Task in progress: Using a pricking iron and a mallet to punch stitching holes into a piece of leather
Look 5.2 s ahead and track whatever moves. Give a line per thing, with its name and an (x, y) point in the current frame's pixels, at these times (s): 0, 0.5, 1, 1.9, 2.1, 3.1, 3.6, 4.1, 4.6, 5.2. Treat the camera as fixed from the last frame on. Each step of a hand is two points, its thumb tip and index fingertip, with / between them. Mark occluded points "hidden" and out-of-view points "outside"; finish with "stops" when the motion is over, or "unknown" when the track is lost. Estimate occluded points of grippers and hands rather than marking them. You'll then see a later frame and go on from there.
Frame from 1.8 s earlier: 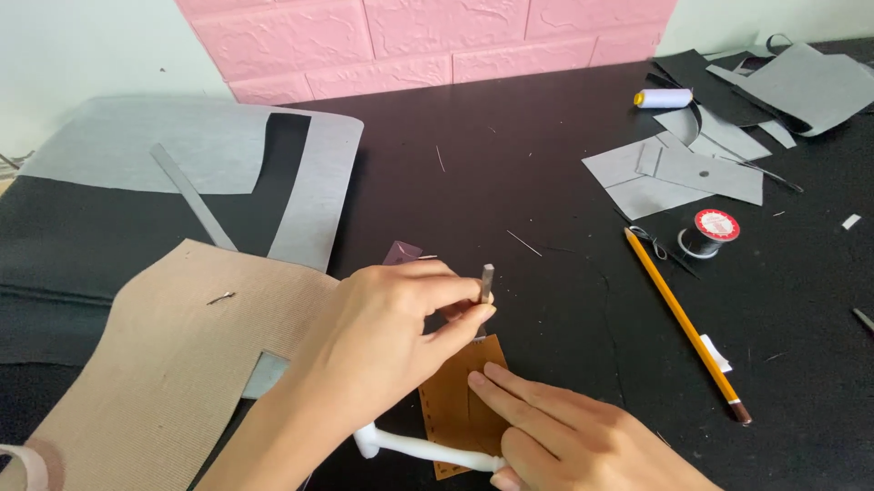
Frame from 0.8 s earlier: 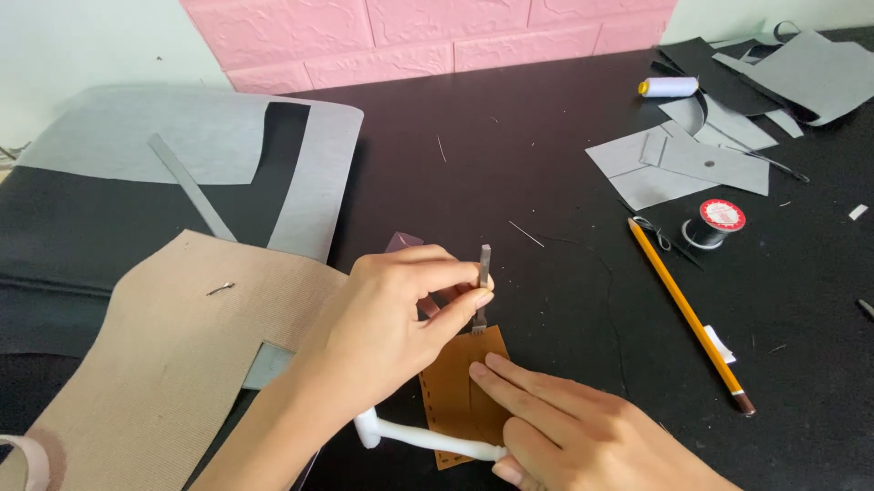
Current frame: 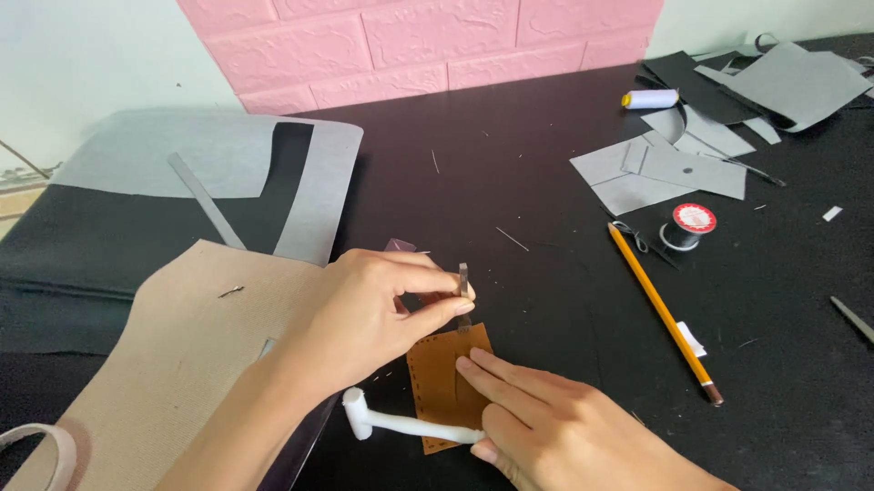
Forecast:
white mallet: (414, 427) (419, 443) (631, 148) outside (845, 94) (582, 177) (522, 236) (662, 75) (519, 296) (519, 301)
metal pricking iron: (464, 296) (459, 292) (453, 306) (459, 304) (462, 303) (456, 299) (458, 299) (457, 295) (456, 315) (456, 324)
right hand: (471, 441)/(517, 432) (493, 439)/(490, 407) (690, 247)/(650, 303) (870, 171)/(799, 224) (841, 169)/(771, 224) (655, 231)/(640, 290) (591, 288)/(612, 333) (694, 250)/(687, 267) (612, 344)/(642, 334) (628, 343)/(628, 319)

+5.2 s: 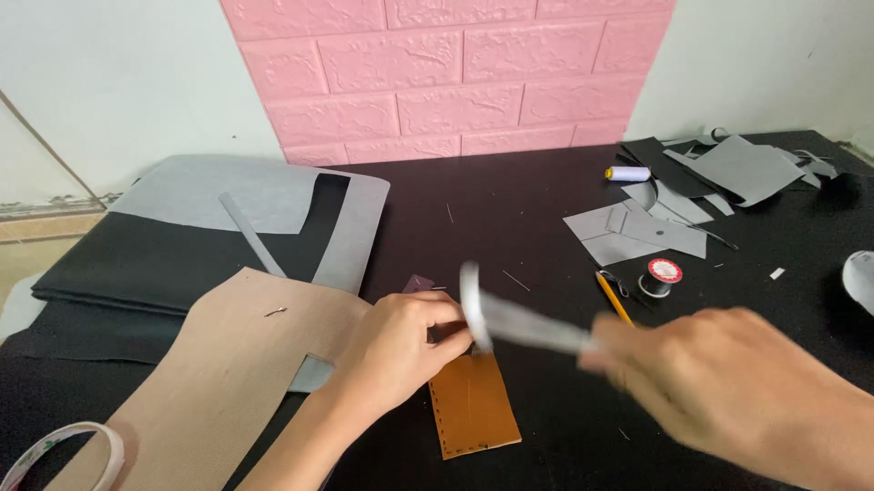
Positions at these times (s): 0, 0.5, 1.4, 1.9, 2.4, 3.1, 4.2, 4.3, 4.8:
white mallet: (526, 326) (601, 183) (598, 210) (630, 208) (623, 209) (598, 222) (572, 244) stops
metal pricking iron: (475, 342) (477, 324) (479, 324) (489, 338) (520, 360) (504, 349) (513, 336) stops
brown leather piece: (474, 405) (474, 405) (474, 405) (471, 414) (496, 377) (486, 363) (491, 408) stops
left hand: (480, 332)/(483, 329) (481, 331)/(484, 328) (485, 337)/(480, 344) (491, 344)/(501, 348) (516, 360)/(528, 371) (508, 358)/(508, 352) (523, 348)/(518, 341) stops
right hand: (613, 361)/(613, 342) (648, 307)/(659, 325) (606, 270)/(601, 316) (638, 269)/(629, 313) (636, 274)/(627, 317) (622, 284)/(614, 322) (610, 291)/(596, 331) (614, 292)/(592, 326) (613, 294)/(584, 319)

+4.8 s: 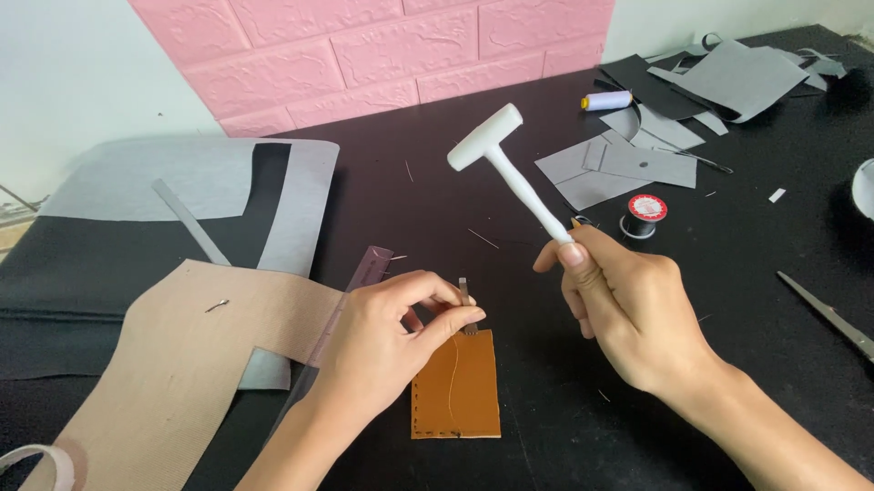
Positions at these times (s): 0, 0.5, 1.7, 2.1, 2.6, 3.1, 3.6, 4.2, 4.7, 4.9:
white mallet: (522, 188) (498, 231) (644, 69) (574, 121) (592, 125) (534, 278) (651, 87) (638, 128) (629, 136) (632, 133)
metal pricking iron: (467, 304) (467, 299) (467, 305) (466, 304) (466, 306) (464, 312) (469, 309) (440, 291) (432, 300) (408, 312)
brown leather piece: (456, 385) (456, 385) (456, 385) (456, 385) (456, 385) (456, 385) (453, 390) (443, 345) (395, 289) (387, 306)
left hand: (478, 316)/(469, 313) (479, 308)/(469, 306) (479, 314)/(468, 318) (479, 313)/(468, 317) (476, 314)/(467, 318) (478, 314)/(468, 318) (477, 319)/(466, 325) (459, 302)/(453, 293) (388, 345)/(413, 294) (365, 353)/(404, 309)
right hand: (571, 247)/(544, 278) (583, 273)/(589, 317) (689, 223)/(681, 256) (672, 215)/(680, 248) (685, 237)/(677, 267) (638, 321)/(642, 312) (687, 244)/(689, 259) (624, 193)/(599, 239) (618, 207)/(592, 246) (619, 207)/(590, 246)

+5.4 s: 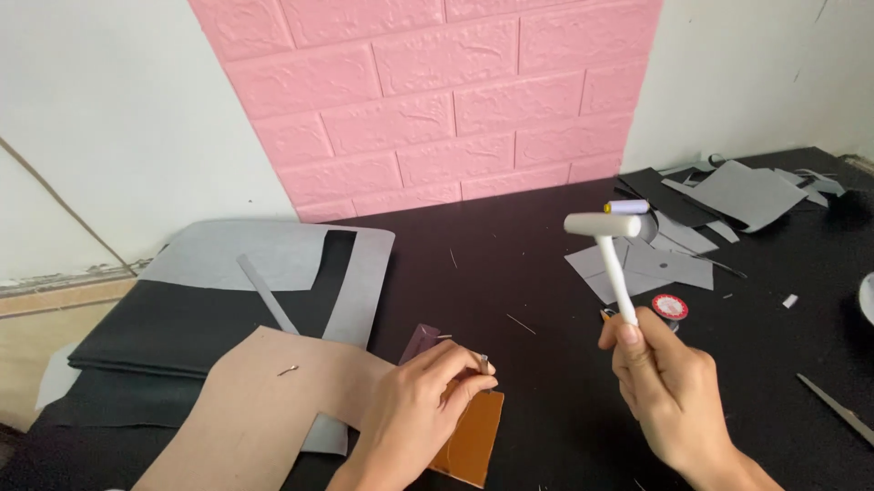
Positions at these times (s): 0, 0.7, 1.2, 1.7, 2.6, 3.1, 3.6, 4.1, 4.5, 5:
white mallet: (615, 273) (549, 312) (556, 303) (557, 299) (554, 247) (549, 334) (558, 272) (577, 263) (586, 266) (567, 313)
metal pricking iron: (485, 371) (487, 369) (485, 366) (471, 397) (489, 364) (491, 363) (492, 360) (488, 358) (487, 345) (522, 355)
brown leather piece: (468, 436) (474, 429) (473, 430) (470, 431) (472, 428) (472, 428) (472, 428) (472, 428) (474, 417) (493, 423)
left hand: (488, 384)/(483, 375) (492, 377)/(486, 372) (492, 378)/(487, 371) (470, 402)/(470, 396) (487, 367)/(487, 373) (488, 363)/(488, 372) (486, 365)/(486, 368) (490, 368)/(488, 370) (487, 358)/(489, 352) (516, 366)/(509, 360)
right hand: (627, 329)/(607, 355) (594, 355)/(564, 359) (602, 348)/(572, 355) (606, 347)/(574, 351) (609, 309)/(613, 354) (625, 367)/(628, 367) (624, 340)/(659, 379) (594, 299)/(590, 337) (600, 309)/(586, 346) (581, 401)/(596, 379)

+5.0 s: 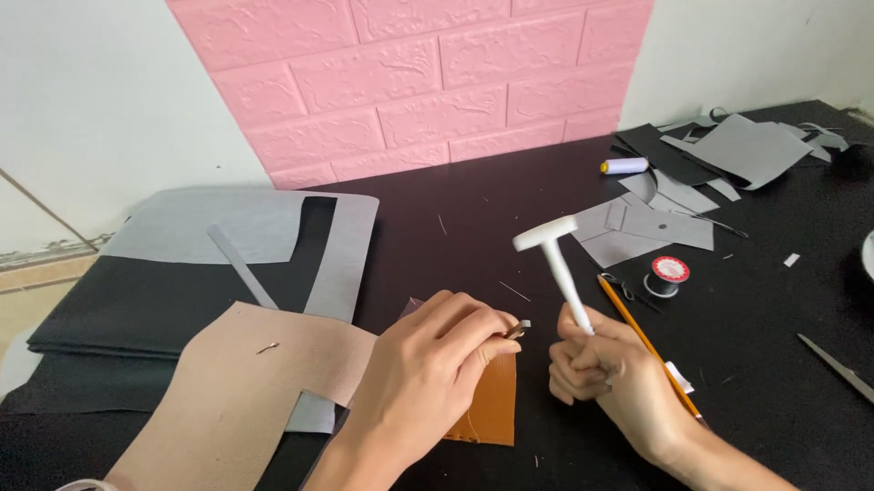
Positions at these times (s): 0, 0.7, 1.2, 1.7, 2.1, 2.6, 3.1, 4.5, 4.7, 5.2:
white mallet: (564, 281) (559, 304) (549, 307) (533, 297) (531, 303) (470, 258) (494, 278) (590, 237) (539, 298) (529, 316)
metal pricking iron: (518, 330) (518, 327) (533, 321) (480, 350) (466, 368) (459, 360) (468, 357) (473, 361) stops
brown leather piece: (486, 402) (509, 405) (511, 420) (482, 441) stops
left hand: (511, 341)/(503, 336) (520, 334)/(512, 335) (535, 332)/(525, 331) (486, 359)/(478, 362) (471, 379)/(461, 379) (466, 367)/(454, 376) (470, 363)/(459, 375) (477, 368)/(457, 379) stops
right hand: (579, 373)/(594, 350) (524, 361)/(518, 371) (527, 365)/(518, 372) (557, 318)/(525, 339) (564, 315)/(548, 354) (530, 277)/(523, 331) (569, 317)/(576, 344) (553, 248)/(618, 297) (535, 254)/(605, 301) (538, 262)/(607, 302)

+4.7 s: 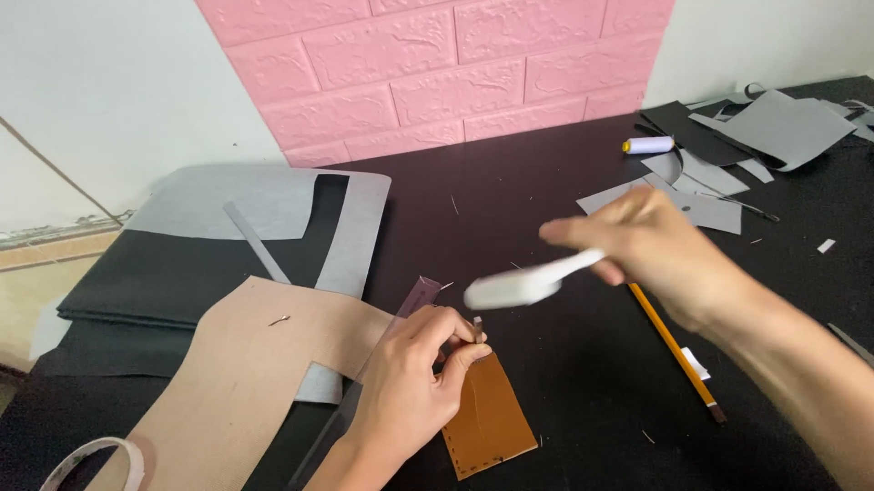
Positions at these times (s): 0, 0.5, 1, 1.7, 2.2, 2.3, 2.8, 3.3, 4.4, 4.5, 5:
white mallet: (549, 274) (539, 294) (536, 297) (533, 283) (536, 174) (509, 199) (496, 221) (495, 228) (553, 167) (545, 184) (520, 279)
metal pricking iron: (479, 338) (481, 342) (483, 344) (483, 337) (440, 292) (436, 283) (435, 278) (370, 243) (444, 342) (444, 343) (417, 351)
brown leather piece: (486, 416) (486, 416) (486, 416) (486, 416) (479, 345) (467, 338) (469, 361) (462, 385) (457, 437) stops
left hand: (483, 344)/(467, 353) (485, 346)/(466, 355) (488, 347)/(466, 358) (489, 349)/(469, 352) (452, 304)/(444, 297) (449, 296)/(438, 290) (449, 284)/(435, 285) (389, 248)/(376, 261) (451, 351)/(448, 352) (451, 351)/(448, 353) (424, 352)/(427, 355)
right hand: (547, 230)/(618, 279) (550, 239)/(621, 281) (557, 232)/(626, 271) (553, 221)/(642, 271) (517, 260)/(552, 268) (489, 301)/(566, 286) (473, 321)/(563, 312) (467, 338)/(556, 324) (602, 201)/(621, 242) (585, 229)/(587, 264) (545, 313)/(550, 355)

